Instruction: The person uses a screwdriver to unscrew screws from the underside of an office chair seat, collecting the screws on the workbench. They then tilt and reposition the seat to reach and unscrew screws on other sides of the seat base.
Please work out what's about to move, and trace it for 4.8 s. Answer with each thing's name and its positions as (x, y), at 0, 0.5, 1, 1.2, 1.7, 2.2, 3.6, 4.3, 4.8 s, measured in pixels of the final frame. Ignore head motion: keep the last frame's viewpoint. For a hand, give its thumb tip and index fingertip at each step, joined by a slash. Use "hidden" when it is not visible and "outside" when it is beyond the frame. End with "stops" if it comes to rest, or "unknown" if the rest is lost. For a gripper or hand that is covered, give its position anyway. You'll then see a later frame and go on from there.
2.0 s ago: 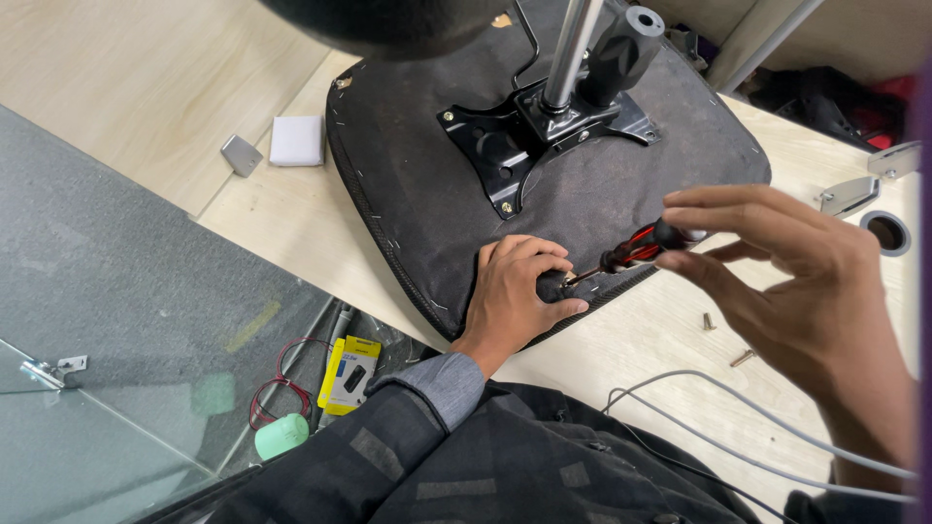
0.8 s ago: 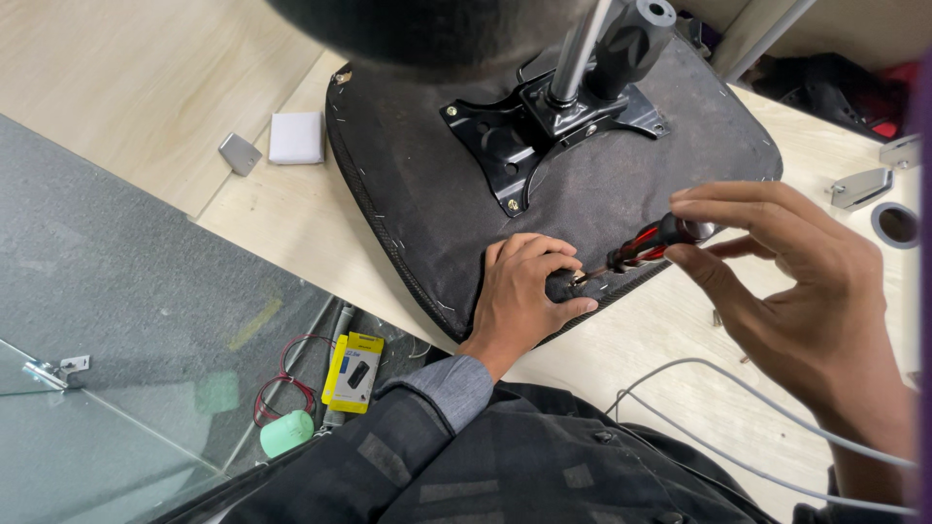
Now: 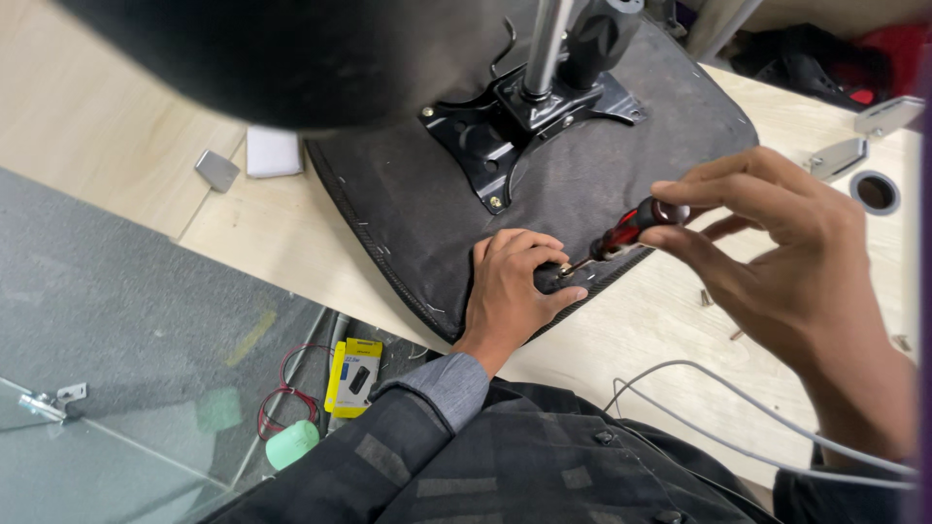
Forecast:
red and black screwdriver: (623, 233) (633, 223) (637, 223) (639, 219) (634, 223) (625, 228) (628, 228) (612, 233) (611, 231)
left hand: (582, 296)/(562, 268) (587, 289)/(567, 265) (589, 288)/(567, 266) (589, 287)/(567, 265) (589, 286)/(566, 269) (586, 284)/(565, 269) (584, 276)/(568, 269) (582, 282)/(561, 266) (580, 283)/(560, 268)
right hand: (650, 234)/(658, 193) (678, 219)/(666, 173) (660, 223)/(678, 174) (669, 211)/(671, 185) (666, 230)/(678, 181) (641, 233)/(661, 193) (661, 241)/(652, 192) (630, 240)/(647, 197) (638, 235)/(653, 192)

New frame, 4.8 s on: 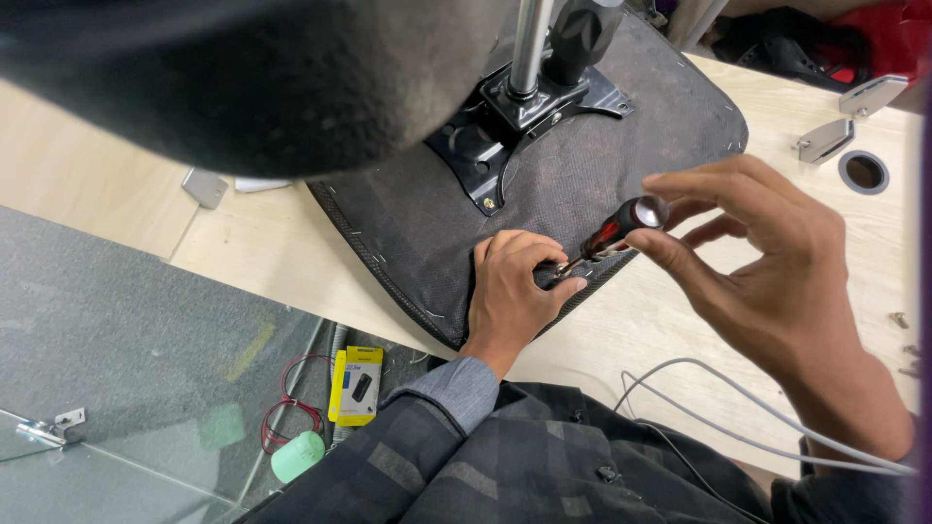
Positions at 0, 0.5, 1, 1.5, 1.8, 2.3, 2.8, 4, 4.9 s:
red and black screwdriver: (609, 234) (613, 235) (622, 226) (620, 229) (633, 235) (627, 230) (615, 231) (621, 236) (628, 238)
left hand: (580, 284)/(559, 270) (582, 285)/(561, 269) (580, 281)/(562, 273) (581, 272)/(567, 268) (581, 270)/(568, 264) (576, 270)/(564, 269) (569, 281)/(564, 271) (567, 287)/(561, 274) (576, 303)/(566, 275)
right hand: (636, 237)/(649, 194) (658, 230)/(656, 205) (668, 230)/(665, 190) (652, 228)/(657, 195) (655, 236)/(686, 203) (668, 236)/(653, 189) (632, 250)/(642, 193) (656, 251)/(647, 197) (637, 257)/(654, 203)

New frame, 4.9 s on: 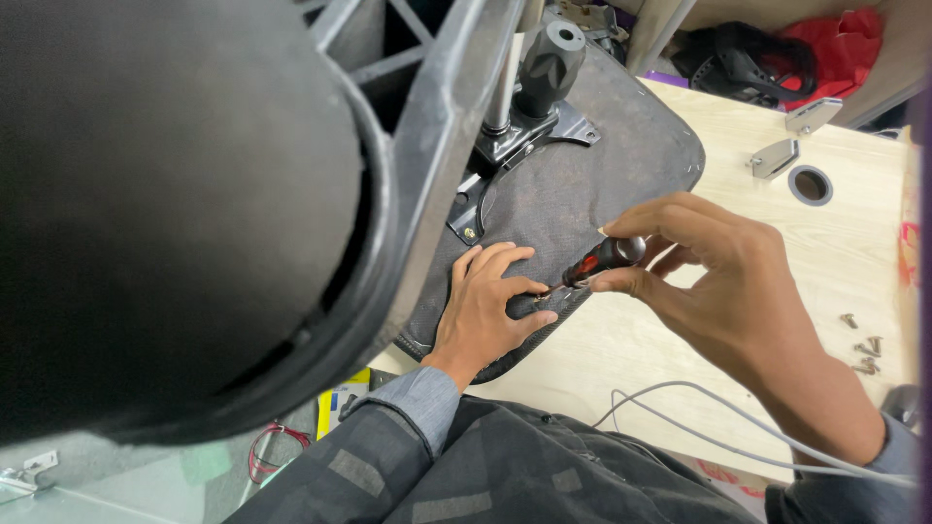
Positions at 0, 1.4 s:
left hand: (552, 322)/(540, 295) (553, 315)/(537, 270)
right hand: (599, 282)/(611, 229) (631, 270)/(623, 223)

